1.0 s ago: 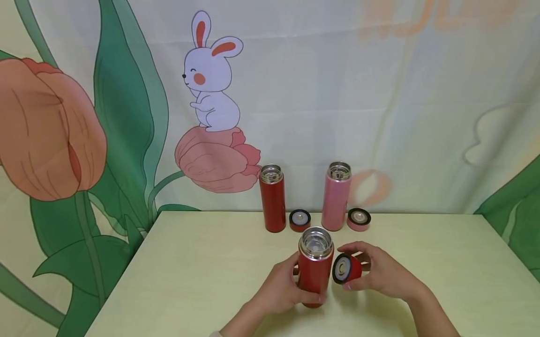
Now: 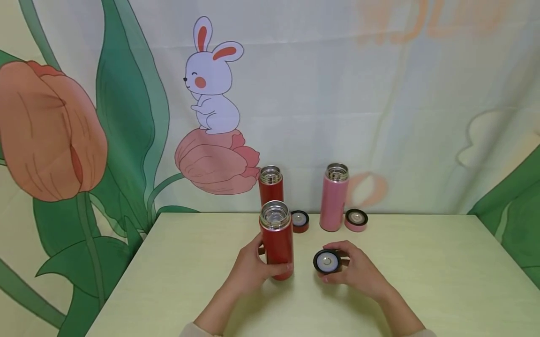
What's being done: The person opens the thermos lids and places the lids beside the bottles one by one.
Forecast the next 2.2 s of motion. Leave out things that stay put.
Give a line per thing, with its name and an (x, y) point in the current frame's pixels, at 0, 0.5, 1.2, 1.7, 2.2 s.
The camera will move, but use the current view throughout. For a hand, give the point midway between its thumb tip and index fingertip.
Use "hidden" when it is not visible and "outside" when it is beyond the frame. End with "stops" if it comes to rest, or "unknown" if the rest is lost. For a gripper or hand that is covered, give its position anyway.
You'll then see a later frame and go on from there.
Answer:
red thermos bottle: (278, 242) (269, 232) (268, 229) stops
red thermos lid with black rim: (327, 263) (313, 256) (301, 248) (298, 247) (297, 246)
left hand: (278, 238) (270, 228) (268, 224) stops
right hand: (312, 253) (299, 245) (289, 237) stops

